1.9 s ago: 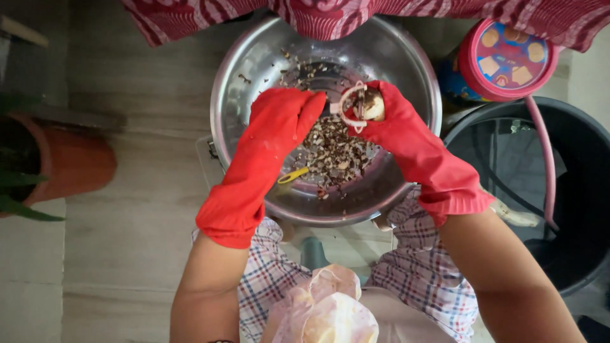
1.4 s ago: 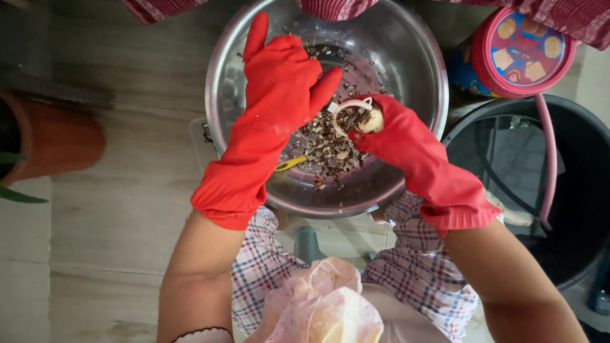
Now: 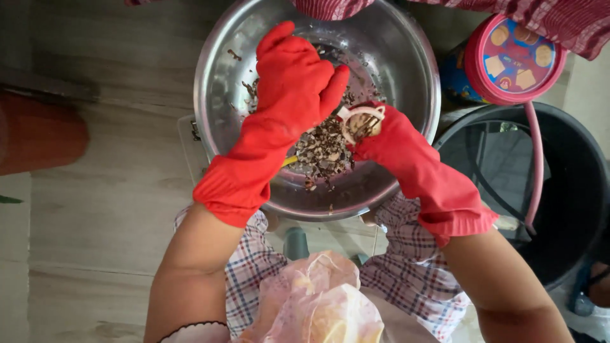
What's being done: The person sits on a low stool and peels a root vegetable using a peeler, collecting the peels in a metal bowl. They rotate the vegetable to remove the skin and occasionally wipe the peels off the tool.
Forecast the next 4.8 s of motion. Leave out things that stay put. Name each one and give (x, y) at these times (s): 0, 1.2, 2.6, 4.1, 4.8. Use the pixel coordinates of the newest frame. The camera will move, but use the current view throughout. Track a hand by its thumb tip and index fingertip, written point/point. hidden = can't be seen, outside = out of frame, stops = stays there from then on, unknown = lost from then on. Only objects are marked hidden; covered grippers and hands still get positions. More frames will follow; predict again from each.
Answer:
pale root vegetable: (365, 125) (367, 112) (363, 122) (368, 116) (364, 120)
pink Y-peeler with black handle: (342, 112) (317, 85) (337, 109) (335, 98) (321, 91)
left hand: (342, 70)/(314, 90) (301, 46)/(276, 76) (334, 61)/(312, 88) (330, 50)/(308, 80) (311, 43)/(294, 76)
right hand: (356, 151)/(355, 116) (348, 125)/(358, 86) (362, 145)/(360, 112) (361, 137)/(364, 98) (360, 138)/(351, 112)

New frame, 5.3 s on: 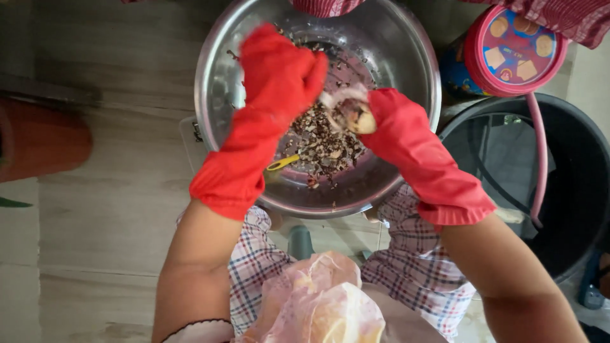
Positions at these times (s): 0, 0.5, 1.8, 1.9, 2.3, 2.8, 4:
pale root vegetable: (358, 117) (360, 116) (365, 112) (367, 111) (360, 119) (366, 115) (371, 114)
pink Y-peeler with black handle: (327, 99) (317, 88) (321, 93) (319, 91) (339, 109) (319, 90) (337, 103)
left hand: (320, 52)/(303, 89) (299, 45)/(272, 73) (311, 45)/(300, 86) (305, 43)/(293, 81) (329, 61)/(305, 92) (306, 43)/(295, 80) (318, 55)/(295, 84)
right hand: (359, 128)/(368, 114) (341, 132)/(351, 105) (353, 132)/(363, 96) (354, 130)/(355, 102) (362, 141)/(340, 101) (352, 135)/(354, 101) (363, 115)/(382, 43)

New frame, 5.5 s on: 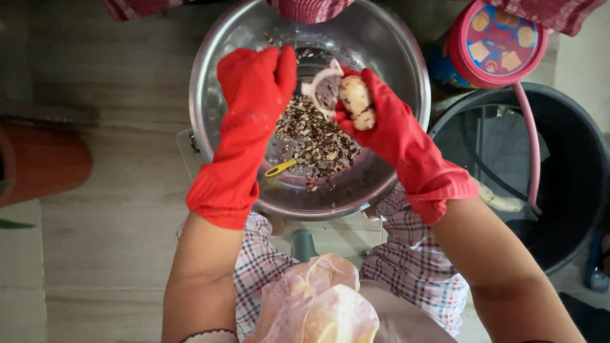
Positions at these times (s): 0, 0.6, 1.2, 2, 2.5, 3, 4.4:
pale root vegetable: (357, 101) (352, 112) (347, 111) (344, 111) (344, 113) (353, 84) (343, 96)
pink Y-peeler with black handle: (308, 89) (312, 108) (327, 116) (317, 116) (292, 96) (308, 101) (320, 105)
left hand: (286, 50)/(271, 83) (311, 75)/(288, 97) (315, 70)/(296, 99) (308, 68)/(293, 102) (275, 77)/(276, 97) (316, 118)/(307, 105) (324, 127)/(309, 100)
right hand: (367, 72)/(342, 75) (354, 86)/(341, 89) (333, 129)/(345, 84) (345, 94)/(345, 80) (308, 113)/(324, 98) (369, 56)/(340, 46) (354, 60)/(325, 60)

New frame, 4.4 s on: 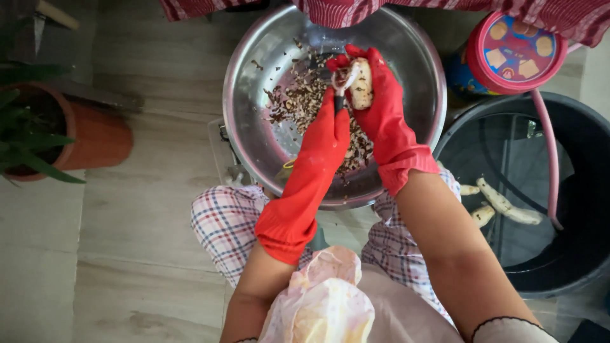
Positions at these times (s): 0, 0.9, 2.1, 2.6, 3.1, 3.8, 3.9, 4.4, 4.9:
pale root vegetable: (360, 84) (365, 80) (372, 83) (373, 82) (381, 77) (373, 84) (379, 81) (379, 78) (381, 83)
pink Y-peeler with black handle: (339, 93) (338, 91) (356, 105) (356, 108) (355, 102) (352, 84) (352, 102) (360, 110) (343, 89)
left hand: (342, 113)/(330, 90) (338, 109)/(338, 92) (358, 129)/(348, 103) (354, 129)/(347, 104) (358, 125)/(345, 97) (354, 104)/(341, 79) (356, 123)/(342, 95) (361, 134)/(348, 101) (349, 108)/(338, 84)
right hand: (372, 51)/(346, 51) (377, 55)/(351, 47) (387, 49)/(360, 48) (383, 47)/(359, 48) (397, 39)/(366, 41) (391, 49)/(358, 54) (399, 45)/(358, 52) (404, 46)/(358, 52) (409, 49)/(379, 101)

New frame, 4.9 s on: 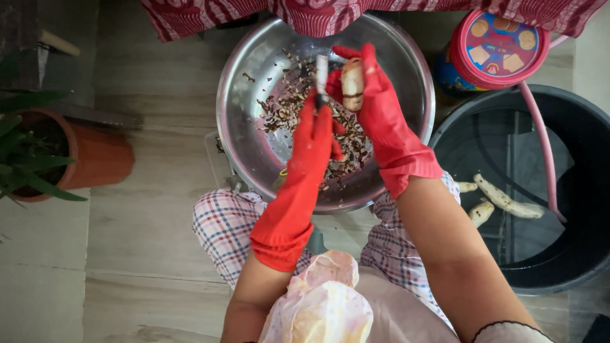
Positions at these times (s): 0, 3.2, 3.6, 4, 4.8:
pale root vegetable: (353, 84) (349, 88) (345, 98) (339, 99) (382, 52)
pink Y-peeler with black handle: (321, 91) (315, 102) (330, 105) (323, 102) (317, 127)
left hand: (327, 110)/(317, 87) (319, 120)/(308, 99) (333, 124)/(321, 99) (326, 124)/(314, 100) (321, 140)/(313, 135)
right hand: (374, 49)/(353, 101) (329, 94)/(323, 107) (330, 98)/(332, 103) (327, 123)/(329, 129) (354, 69)/(362, 41)

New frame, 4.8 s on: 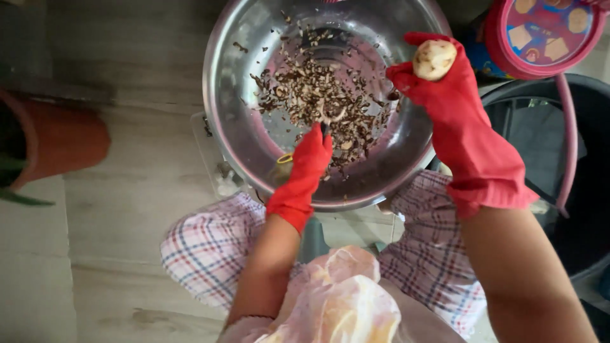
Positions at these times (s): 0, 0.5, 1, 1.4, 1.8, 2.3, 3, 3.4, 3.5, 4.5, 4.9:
pale root vegetable: (434, 59) (424, 60) (455, 68) (438, 79) (406, 86) (394, 88) stops
pink Y-peeler with black handle: (326, 122) (351, 156) stops
yellow-handled peeling knife: (291, 158) (290, 162) (317, 163) (344, 97) (361, 90) (359, 83) (370, 114) (364, 102) (365, 103) (363, 97) (368, 113)
left hand: (329, 135)/(319, 129) (311, 155)/(312, 146) (313, 159)/(306, 173) (335, 117)/(338, 85) (356, 104)/(352, 79) (365, 90)/(361, 77) (410, 121)/(382, 91) (408, 122)/(361, 83) (408, 124)/(351, 58) (406, 123)/(365, 71) (407, 124)/(375, 93)
right hand: (393, 78)/(407, 39) (443, 42)/(412, 32) (468, 60)/(433, 28) (457, 48)/(438, 31) (421, 60)/(391, 36) (386, 72)/(365, 48) (400, 66)/(377, 45) (409, 57)/(381, 33) (411, 59)/(373, 40) (435, 66)/(375, 34) (412, 55)/(373, 39)

